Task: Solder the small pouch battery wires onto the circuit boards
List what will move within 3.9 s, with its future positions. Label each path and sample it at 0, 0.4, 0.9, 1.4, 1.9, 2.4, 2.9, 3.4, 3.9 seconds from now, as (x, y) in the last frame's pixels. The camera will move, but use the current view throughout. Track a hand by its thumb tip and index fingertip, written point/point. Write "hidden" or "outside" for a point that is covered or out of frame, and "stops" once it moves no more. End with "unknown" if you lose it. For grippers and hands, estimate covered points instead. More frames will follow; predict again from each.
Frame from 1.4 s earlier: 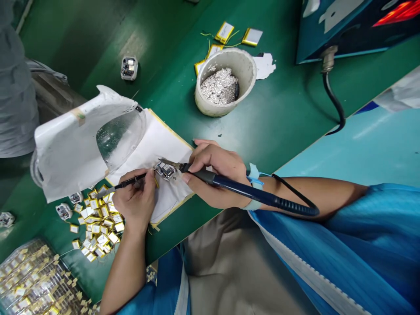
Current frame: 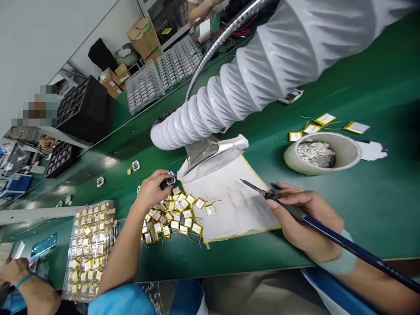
blue soldering iron: (325, 230) (346, 247) outside outside outside outside (340, 232) (334, 230) (335, 232)
dark tweezers: hidden hidden hidden hidden (236, 221) (224, 209) (226, 211) (226, 208) (226, 207)
small circuit board in housing: (170, 179) (162, 187) (232, 204) (243, 196) stops
left hand: (170, 185)/(173, 178) (167, 190)/(161, 180) (237, 210)/(236, 195) (229, 236)/(227, 224) (239, 218)/(249, 218) (219, 204)/(228, 199) (223, 206)/(230, 201) (222, 203)/(229, 198) (222, 203)/(229, 197)
right hand: (265, 199)/(277, 203) (279, 214)/(294, 218) (344, 216)/(354, 219) (347, 220)/(350, 220) (353, 220)/(357, 222) (363, 204)/(383, 201) (267, 201)/(284, 206) stops

